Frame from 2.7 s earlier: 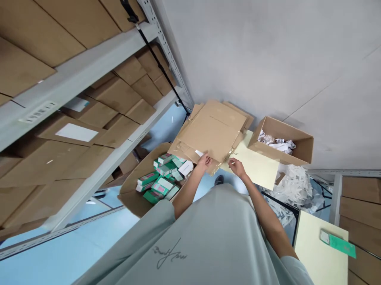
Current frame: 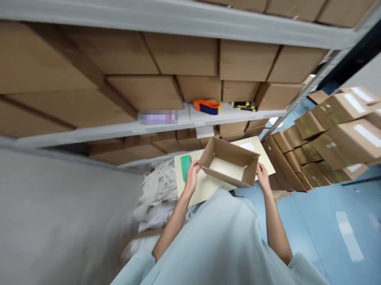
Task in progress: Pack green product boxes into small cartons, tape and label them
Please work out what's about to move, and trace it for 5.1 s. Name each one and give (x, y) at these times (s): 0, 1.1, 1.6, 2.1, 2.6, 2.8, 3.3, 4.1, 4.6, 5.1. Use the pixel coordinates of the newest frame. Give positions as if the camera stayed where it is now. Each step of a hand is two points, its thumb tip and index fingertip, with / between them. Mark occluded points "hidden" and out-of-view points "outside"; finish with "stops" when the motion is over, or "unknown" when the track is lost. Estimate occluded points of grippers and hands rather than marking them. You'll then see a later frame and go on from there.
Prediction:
small brown carton: (229, 164) (224, 165) (226, 168) (223, 170) (221, 161) (222, 162) (222, 161) (217, 162) (221, 163) (224, 161)
left hand: (196, 163)/(198, 164) (213, 171)/(211, 172) (217, 166)/(204, 153) (210, 163)/(206, 158) (206, 155)/(203, 150) (205, 155)/(203, 150) (204, 155)/(202, 150) (201, 154)/(199, 149) (209, 142)/(208, 139) (215, 142)/(215, 139)
right hand: (255, 165)/(253, 164) (238, 158)/(240, 164) (244, 156)/(247, 150) (240, 158)/(243, 150) (236, 147)/(238, 141) (236, 147)/(238, 140) (234, 147)/(237, 141) (232, 146)/(235, 141) (224, 128)/(223, 122) (211, 114)/(209, 108)

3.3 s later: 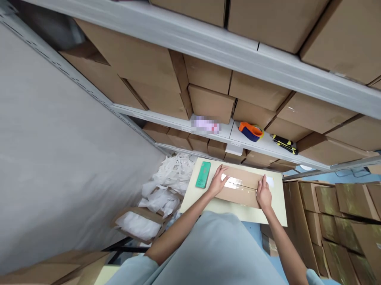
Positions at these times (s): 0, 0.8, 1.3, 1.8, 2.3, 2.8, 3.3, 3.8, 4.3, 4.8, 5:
orange and blue tape dispenser: (251, 131) (251, 131) (251, 131) (249, 132) (260, 179) (260, 197) (266, 212) (270, 225) (246, 221) (246, 194) (246, 189)
left hand: (229, 175)/(228, 169) (227, 173)/(226, 166) (240, 167)/(240, 163) (250, 175)/(250, 170) (257, 194)/(257, 189) (257, 215)/(251, 211) (280, 219)/(273, 205) (277, 230)/(270, 224) (231, 204)/(228, 204) (213, 180)/(211, 180) (214, 178)/(212, 179)
right hand: (260, 182)/(264, 175) (259, 180)/(262, 174) (260, 160)/(260, 152) (253, 140)/(252, 134) (261, 192)/(250, 182) (262, 210)/(250, 200) (267, 230)/(264, 219) (267, 235)/(264, 233) (252, 238)/(252, 235) (248, 203)/(253, 207) (248, 196)/(255, 202)

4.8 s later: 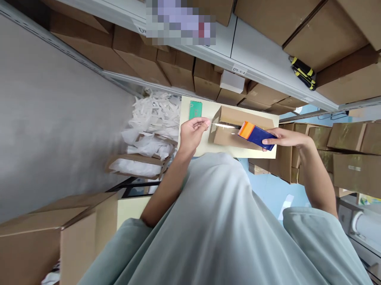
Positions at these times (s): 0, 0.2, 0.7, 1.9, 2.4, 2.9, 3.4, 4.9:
orange and blue tape dispenser: (257, 135) (257, 130) (254, 127) (252, 127) (262, 132) (304, 142) (282, 140) (261, 47)
left hand: (212, 121)/(208, 121) (213, 118)/(209, 120) (214, 120)/(210, 122) (221, 122)/(217, 122) (221, 123)/(218, 122) (219, 122)/(217, 120) (218, 122)/(217, 122) (263, 94)/(262, 74)
right hand: (263, 145)/(262, 148) (264, 138)/(265, 143) (259, 132)/(262, 139) (255, 134)/(260, 140) (268, 139)/(268, 142) (304, 135)/(306, 143) (283, 145)/(285, 147) (270, 62)/(270, 46)

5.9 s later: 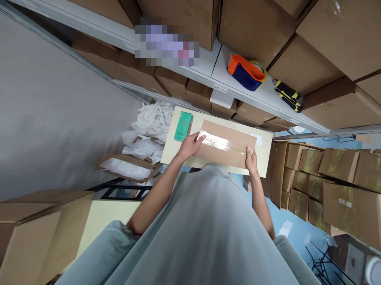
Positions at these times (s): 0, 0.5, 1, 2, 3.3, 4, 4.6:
small brown carton: (225, 145) (229, 142) (221, 145) (225, 142) (147, 209) outside outside
left hand: (206, 134)/(204, 137) (189, 141)/(197, 141) (196, 146)/(196, 146) (196, 137)/(198, 144) (101, 261)/(100, 256) outside outside
right hand: (249, 147)/(245, 146) (263, 158)/(256, 159) (242, 158)/(242, 158) (255, 152)/(244, 158) (182, 196)/(190, 191) (25, 280)/(54, 257) outside

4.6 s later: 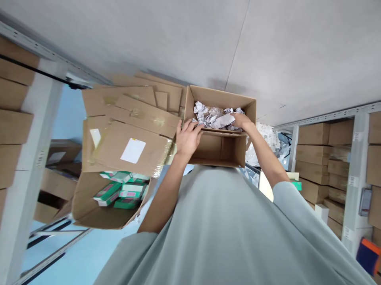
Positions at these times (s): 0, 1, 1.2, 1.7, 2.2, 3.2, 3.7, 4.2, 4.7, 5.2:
small brown carton: (217, 149) (217, 149) (217, 149) (217, 149) (217, 149) (217, 149) (217, 149) (217, 149) (212, 149) (222, 166)
flat white paper wad: (224, 121) (229, 138) (226, 150) (222, 149) stops
small crumpled paper scrap: hidden hidden hidden hidden (217, 116) (213, 152) stops
crumpled white paper ball: hidden hidden hidden hidden hidden hidden (238, 120) (231, 146) (283, 209) (283, 209)
left hand: (202, 133)/(206, 126) (201, 133)/(207, 126) (201, 132)/(207, 126) (201, 131)/(206, 127) (200, 131)/(205, 127) (201, 131)/(206, 127) (201, 131)/(205, 126) (201, 132)/(205, 126) (188, 144)/(179, 128) (195, 165)/(196, 165)
right hand: (234, 125)/(231, 117) (243, 144)/(242, 147) (236, 154)/(234, 155) (227, 124)/(226, 114) (220, 125)/(215, 119) (230, 126)/(231, 118) (237, 126)/(237, 120) (229, 149)/(226, 140) (240, 160)/(245, 153) (248, 186)/(244, 184)

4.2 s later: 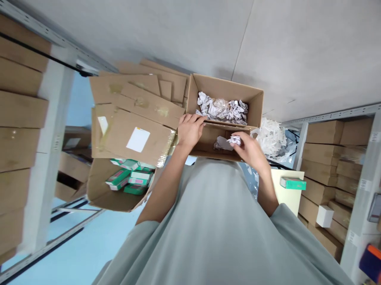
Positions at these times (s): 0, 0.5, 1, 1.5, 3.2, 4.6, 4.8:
green product box: (293, 184) (293, 184) (293, 184) (293, 184) (298, 191) (288, 229) (294, 236)
small brown carton: (218, 142) (215, 142) (224, 160) (271, 221) (297, 242) stops
crumpled white paper ball: (235, 141) (285, 208) stops
left hand: (203, 124)/(208, 118) (189, 135)/(181, 118) (196, 157)/(197, 157) (262, 198)/(262, 191) (291, 195)/(290, 189) (292, 222)/(290, 222) (301, 228)/(304, 228)
right hand: (232, 143)/(229, 133) (243, 155)/(248, 148) (249, 181)/(245, 179) (266, 249)/(259, 243) outside/(293, 280) unknown

